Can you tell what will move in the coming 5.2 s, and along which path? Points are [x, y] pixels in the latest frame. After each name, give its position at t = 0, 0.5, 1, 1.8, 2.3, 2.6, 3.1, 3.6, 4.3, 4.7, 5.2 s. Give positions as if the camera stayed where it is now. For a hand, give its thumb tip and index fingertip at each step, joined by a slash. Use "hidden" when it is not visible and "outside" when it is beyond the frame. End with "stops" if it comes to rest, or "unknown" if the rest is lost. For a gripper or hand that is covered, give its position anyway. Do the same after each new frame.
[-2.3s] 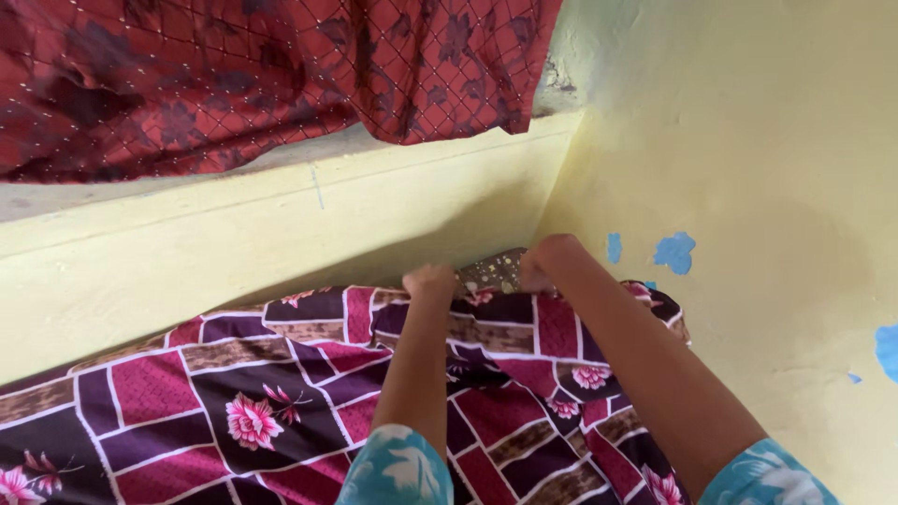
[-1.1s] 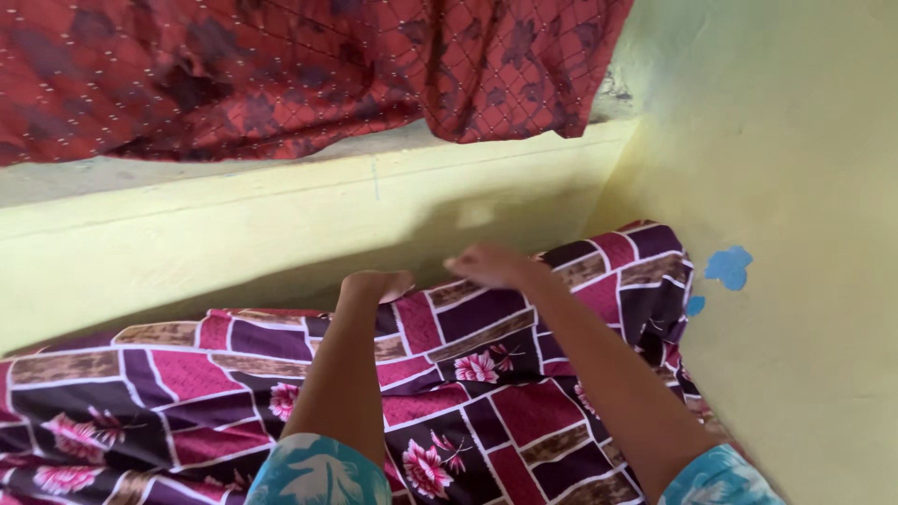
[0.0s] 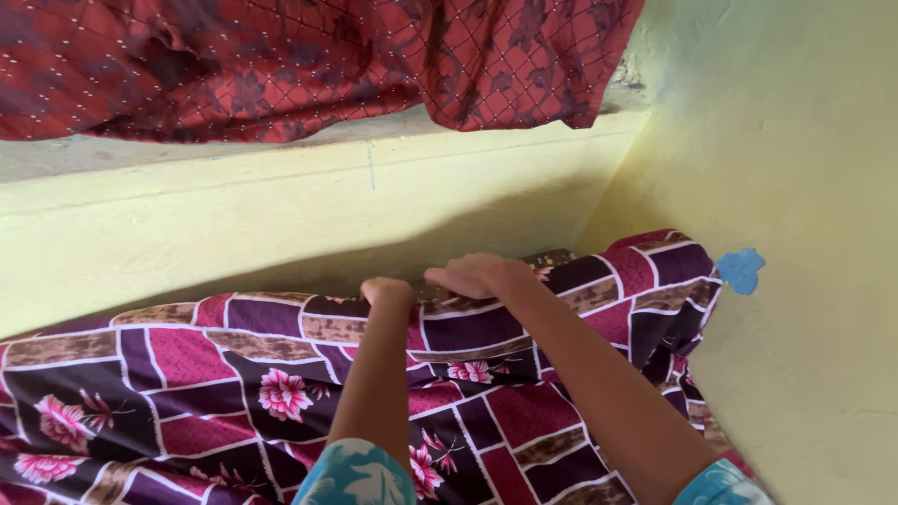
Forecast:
purple and maroon floral bedsheet: [428, 407] [434, 403] [439, 385] [435, 360] [438, 355] [441, 354] [429, 367] [398, 392] stops
left hand: [411, 306]/[399, 298] [412, 289]/[400, 292] [419, 274]/[403, 274] [445, 278]/[406, 280] [393, 266]/[368, 263] [393, 266]/[362, 261] [402, 285]/[361, 260] [403, 312]/[349, 274] [344, 363]/[295, 307] [358, 357]/[316, 300] [410, 337]/[408, 288]
right hand: [430, 279]/[452, 295] [505, 258]/[531, 261] [603, 236]/[613, 247] [593, 253]/[607, 265] [551, 254]/[565, 231] [557, 255]/[576, 233] [528, 256]/[533, 224] [444, 294]/[481, 256] [379, 352]/[376, 301] [420, 324]/[422, 278] [492, 309]/[503, 269]

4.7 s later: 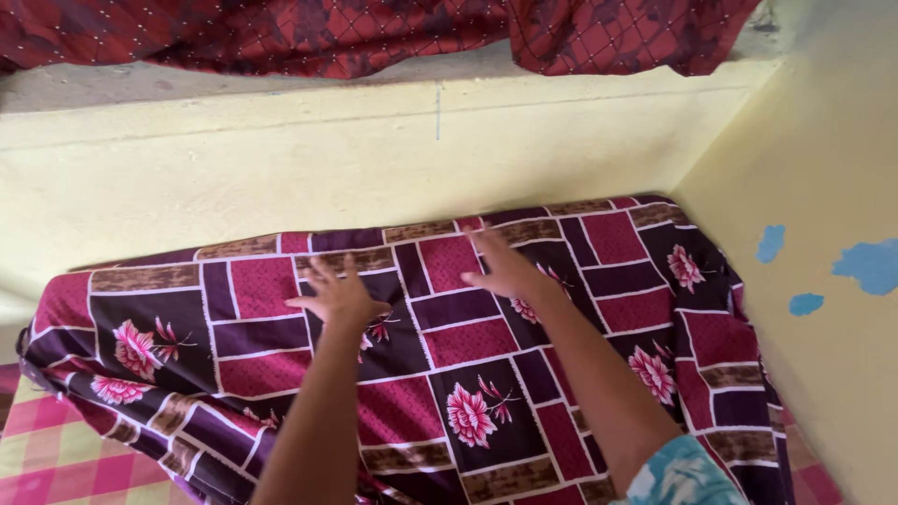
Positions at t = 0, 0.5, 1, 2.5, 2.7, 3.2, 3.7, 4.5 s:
left hand: [396, 315]/[354, 254] [451, 297]/[451, 246] [549, 299]/[527, 237] [500, 381]/[504, 294] [522, 376]/[513, 289] [531, 377]/[519, 293] [525, 373]/[517, 285] [529, 368]/[464, 320]
right hand: [462, 284]/[466, 235] [542, 272]/[557, 230] [585, 277]/[616, 245] [568, 380]/[615, 296] [574, 380]/[619, 300] [581, 374]/[625, 298] [562, 396]/[618, 326] [528, 473]/[576, 365]

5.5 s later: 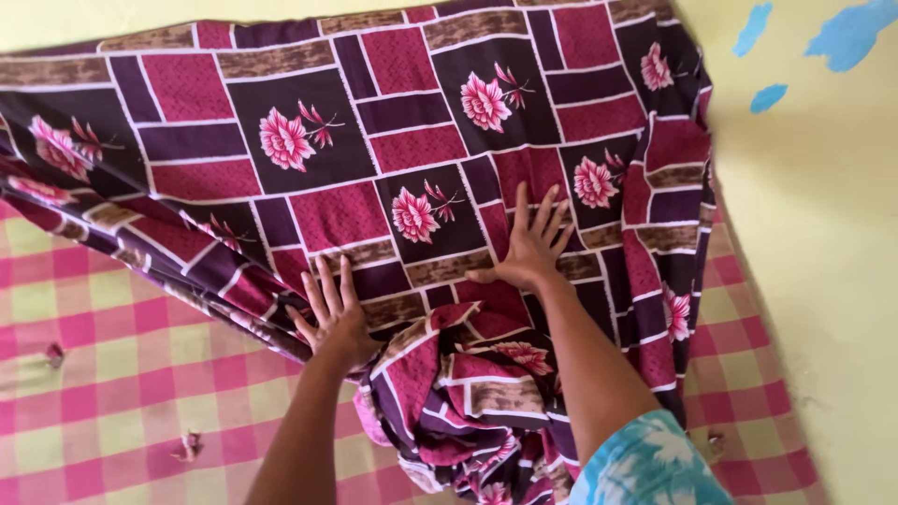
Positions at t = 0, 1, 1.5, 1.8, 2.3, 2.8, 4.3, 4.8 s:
purple and maroon floral bedsheet: [414, 217] [458, 249] [446, 252] [451, 273] [452, 265] [444, 259] [490, 421] [442, 415]
left hand: [391, 344]/[343, 256] [424, 348]/[349, 255] [407, 359]/[355, 313] [374, 434]/[340, 387] outside/[312, 465] outside/[310, 462] outside outside
right hand: [470, 280]/[528, 187] [432, 429]/[497, 347] [440, 436]/[500, 346] [445, 431]/[500, 345] [435, 403]/[489, 324] [430, 398]/[482, 316] outside/[430, 437] outside

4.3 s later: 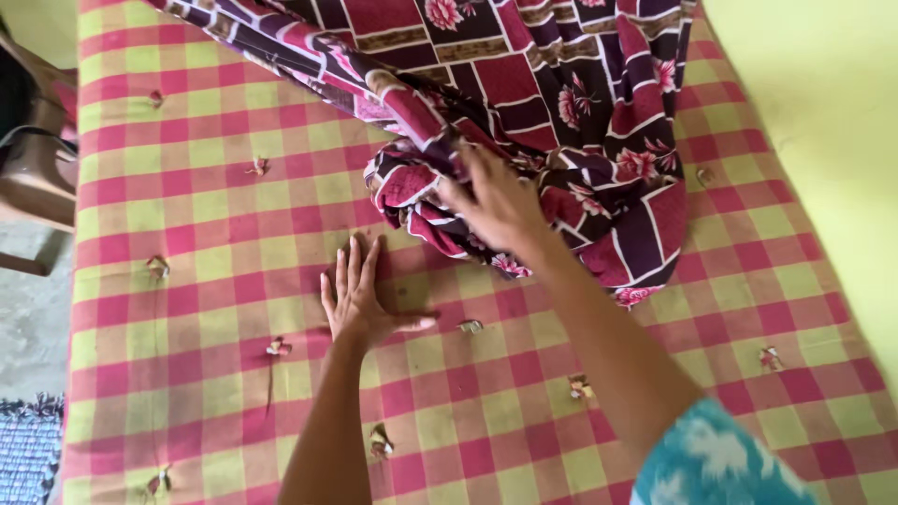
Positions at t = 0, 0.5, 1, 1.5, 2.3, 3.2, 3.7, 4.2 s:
purple and maroon floral bedsheet: [512, 98] [476, 76] [386, 116] [396, 115] [452, 149] [324, 389] hidden hidden
left hand: [434, 329]/[372, 241] [428, 424]/[355, 324] [422, 367]/[369, 302] [407, 334]/[374, 292] [426, 443]/[382, 391] outside outside unknown
right hand: [443, 193]/[467, 143] [517, 305]/[507, 290] [485, 299]/[488, 280] [525, 262]/[536, 268] [714, 438]/[684, 414] outside unknown

